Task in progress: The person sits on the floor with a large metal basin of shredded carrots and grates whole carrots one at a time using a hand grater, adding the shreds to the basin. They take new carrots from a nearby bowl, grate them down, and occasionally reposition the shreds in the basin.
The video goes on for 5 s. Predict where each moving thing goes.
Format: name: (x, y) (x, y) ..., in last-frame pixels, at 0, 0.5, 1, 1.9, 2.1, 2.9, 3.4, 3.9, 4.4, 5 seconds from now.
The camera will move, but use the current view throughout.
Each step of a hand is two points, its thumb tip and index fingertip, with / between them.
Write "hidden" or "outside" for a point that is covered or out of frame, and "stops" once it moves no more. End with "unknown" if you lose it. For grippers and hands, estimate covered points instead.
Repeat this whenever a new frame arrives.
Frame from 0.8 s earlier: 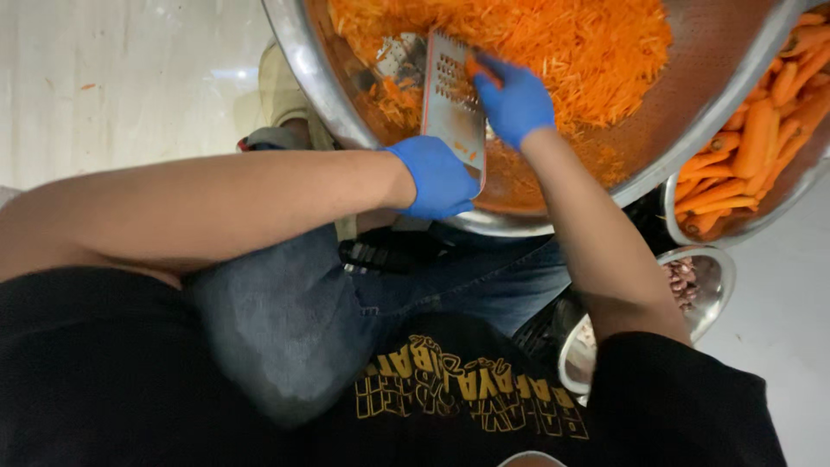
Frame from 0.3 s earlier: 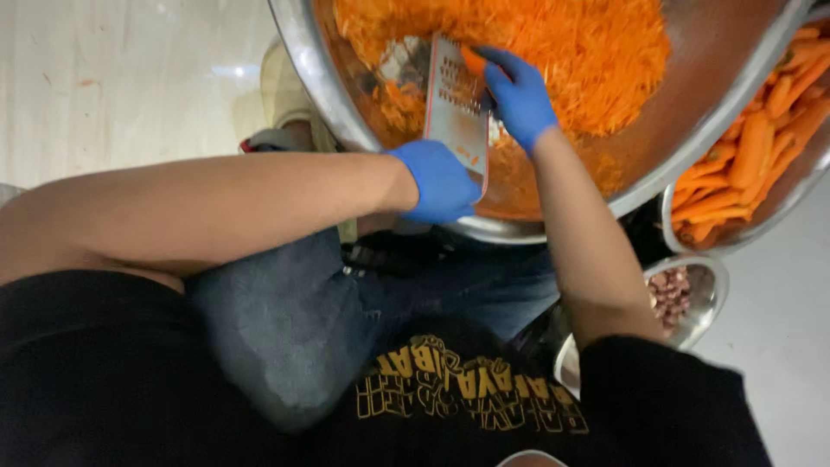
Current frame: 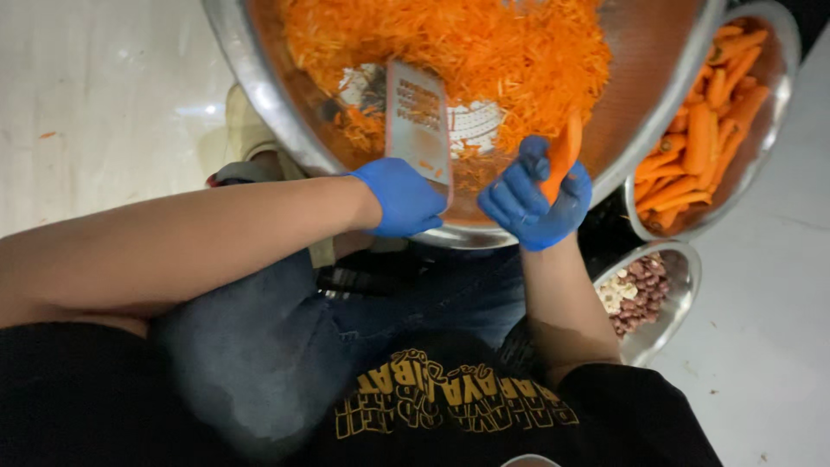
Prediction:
flat metal hand grater: (419, 132) (417, 131) (416, 133) (416, 131) (412, 131) (410, 147) (410, 147) (410, 134) (390, 108) (414, 141)
orange carrot: (562, 157) (565, 162) (463, 155) (454, 151) (447, 139) (449, 141) (435, 144) (446, 152) (423, 111) (446, 101)
left hand: (434, 225)/(432, 204) (432, 227)/(429, 209) (435, 226)/(429, 210) (442, 225)/(430, 210) (437, 229)/(423, 218) (427, 113)/(432, 100) (428, 100)/(432, 102) (417, 222)/(418, 216) (414, 207)/(399, 189) (421, 220)/(417, 215)
right hand: (575, 162)/(547, 175) (545, 193)/(538, 183) (469, 166)/(464, 137) (456, 163)/(466, 140) (438, 137)/(448, 125) (472, 149)/(436, 112) (452, 157)/(433, 108) (447, 160)/(464, 149) (414, 112)/(436, 102) (435, 108)/(453, 105)

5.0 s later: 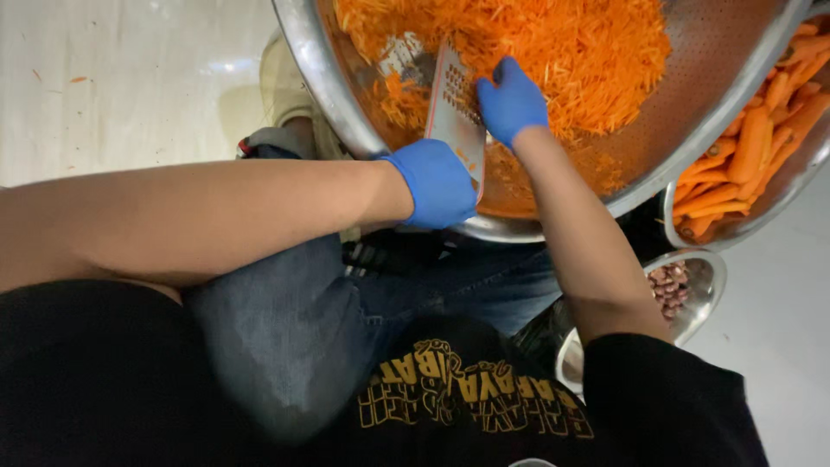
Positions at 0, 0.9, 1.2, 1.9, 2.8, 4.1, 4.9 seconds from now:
orange carrot: (489, 79) (479, 128) (476, 143) hidden (467, 82) (474, 128) (496, 117)
right hand: (477, 86)/(496, 84) (469, 79)/(483, 74) (475, 142)/(486, 137) (467, 71)/(480, 66) (472, 92)/(486, 84) (473, 133)/(487, 126) (503, 143)/(515, 133)

